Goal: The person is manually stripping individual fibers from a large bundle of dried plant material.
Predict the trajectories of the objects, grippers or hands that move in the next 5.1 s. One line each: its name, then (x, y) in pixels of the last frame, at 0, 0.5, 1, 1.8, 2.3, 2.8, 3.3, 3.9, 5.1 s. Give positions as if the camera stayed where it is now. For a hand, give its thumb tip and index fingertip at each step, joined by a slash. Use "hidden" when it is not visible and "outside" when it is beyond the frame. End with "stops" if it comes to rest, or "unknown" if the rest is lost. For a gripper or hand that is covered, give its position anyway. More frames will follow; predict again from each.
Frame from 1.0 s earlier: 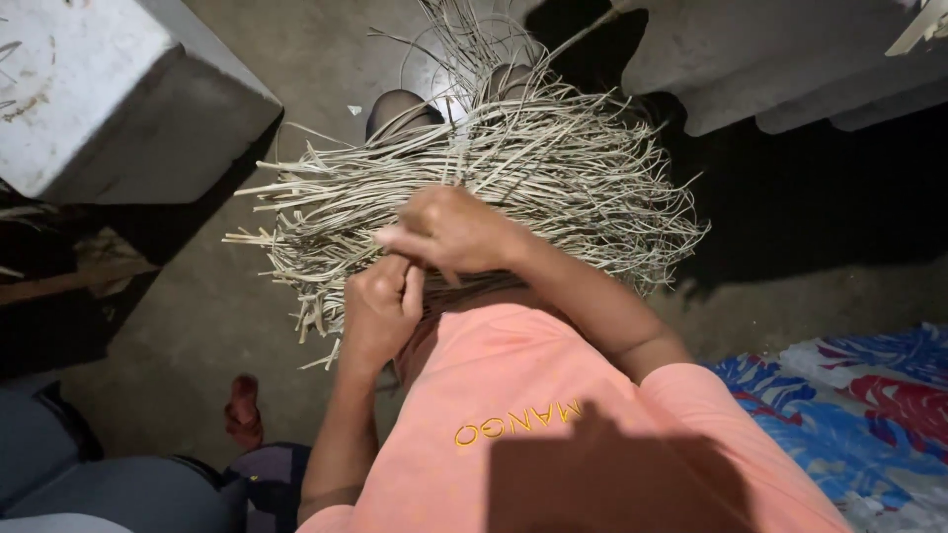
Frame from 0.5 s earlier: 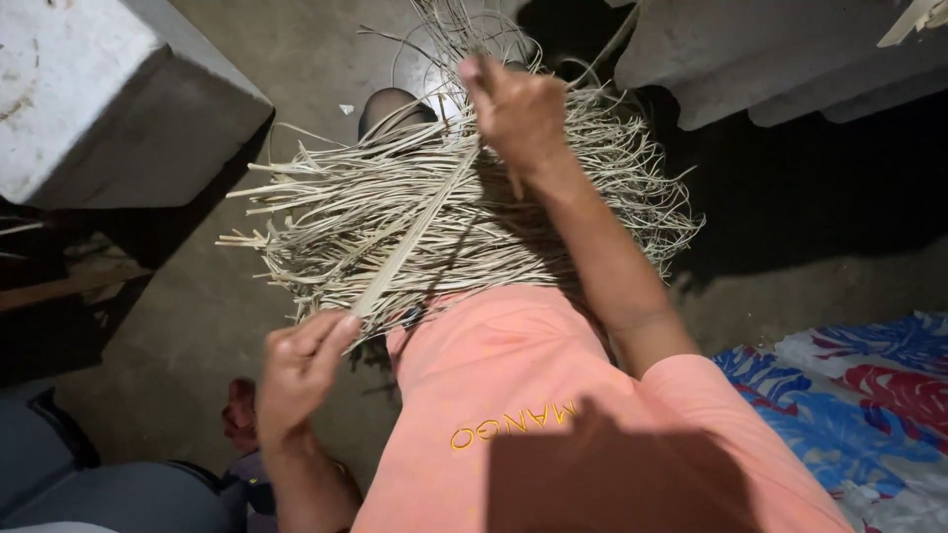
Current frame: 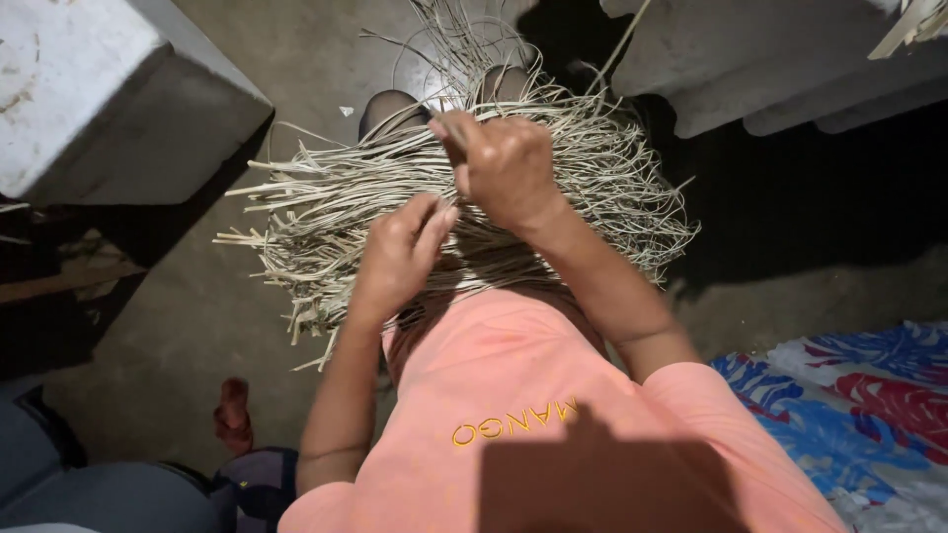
long flat dried leaf strip: (453, 201) (470, 185) (446, 141) (424, 184) (460, 198) (447, 144) (431, 190) (464, 200) (422, 195)
small knife with wooden handle: (462, 148) (480, 111) (454, 146) (412, 203) (501, 71) (421, 250) (510, 84) (575, 56) (510, 156)
left hand: (448, 223)/(441, 222) (455, 230)/(463, 228) (427, 190)/(442, 191) (415, 236)/(424, 243) (419, 279)/(425, 279) (389, 262)/(400, 261) (402, 269)/(411, 273) (396, 299)/(406, 304) (378, 274)/(390, 276)
right hand: (449, 120)/(454, 120) (469, 82)/(466, 82) (459, 153)/(467, 160) (385, 206)/(388, 196) (473, 46)/(469, 49) (372, 229)/(385, 231) (475, 63)/(479, 65) (542, 16)/(561, 50) (507, 123)/(497, 132)

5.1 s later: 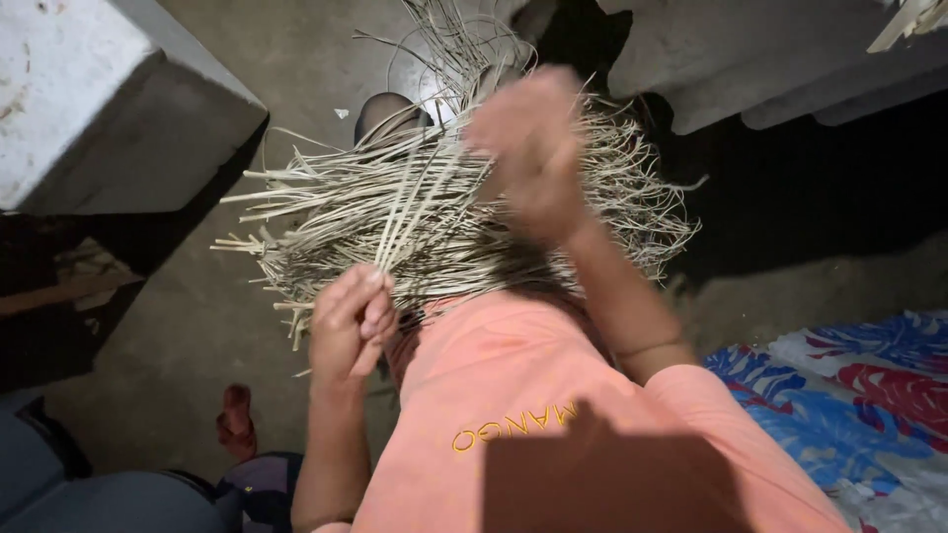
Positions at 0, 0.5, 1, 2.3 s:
long flat dried leaf strip: (415, 200) (433, 218) (430, 195) (430, 231)
small knife with wooden handle: (501, 160) (530, 116) (502, 179) (573, 96)
left hand: (372, 280)/(385, 282) (351, 318)/(362, 326) (392, 251)/(396, 245) (286, 375)/(296, 365)
right hand: (497, 126)/(487, 135) (497, 68)/(506, 111) (476, 125)/(453, 147) (563, 28)/(569, 83)

